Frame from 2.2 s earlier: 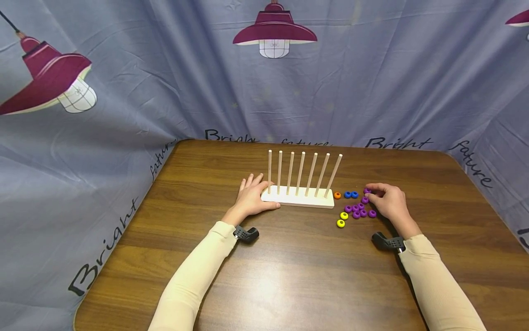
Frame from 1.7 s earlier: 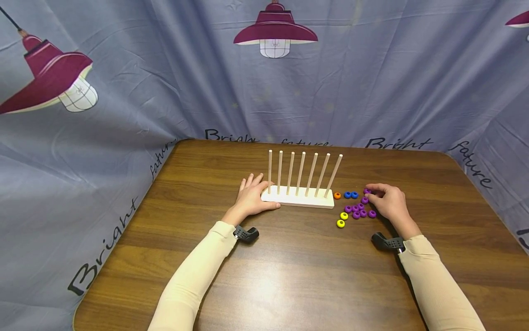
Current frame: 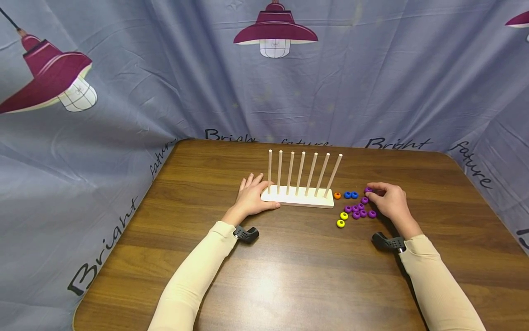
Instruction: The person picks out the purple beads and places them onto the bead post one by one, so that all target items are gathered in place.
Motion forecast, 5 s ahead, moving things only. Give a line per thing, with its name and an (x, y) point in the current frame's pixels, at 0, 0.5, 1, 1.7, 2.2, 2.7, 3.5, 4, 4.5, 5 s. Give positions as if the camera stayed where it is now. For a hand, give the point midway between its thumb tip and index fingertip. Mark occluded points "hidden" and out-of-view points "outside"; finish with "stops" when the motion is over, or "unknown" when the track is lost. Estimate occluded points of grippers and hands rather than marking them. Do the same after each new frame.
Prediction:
purple bead: (368, 190) (368, 189) (365, 187) (362, 177) (359, 169) (357, 155) (346, 149) (342, 149) (341, 152) (340, 154)
right hand: (375, 189) (374, 188) (371, 186) (367, 178) (364, 171) (362, 156) (350, 151) (347, 151) (346, 153) (346, 156)

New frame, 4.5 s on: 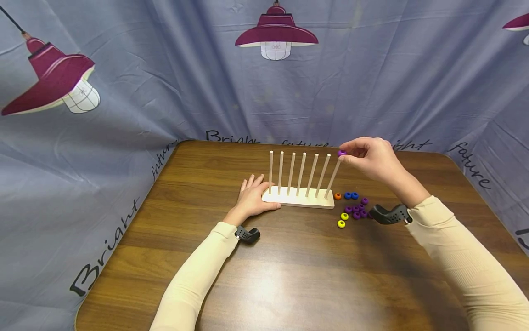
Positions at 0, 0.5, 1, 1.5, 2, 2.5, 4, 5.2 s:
purple bead: (341, 153) (341, 155) (338, 161) (325, 195) stops
right hand: (346, 154) (346, 156) (346, 157) (348, 158) (351, 159) (357, 162) (382, 205) (384, 210)

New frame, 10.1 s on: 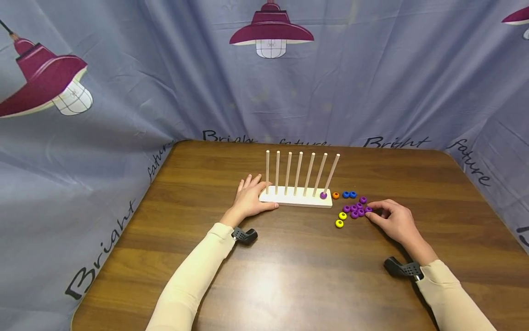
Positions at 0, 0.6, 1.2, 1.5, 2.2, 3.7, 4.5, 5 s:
purple bead: (369, 210) (372, 206) (375, 201) (371, 196) (359, 165) (344, 149) (341, 151) (338, 156)
right hand: (375, 211) (378, 208) (380, 203) (375, 196) (362, 168) (346, 150) (343, 153) (342, 157)

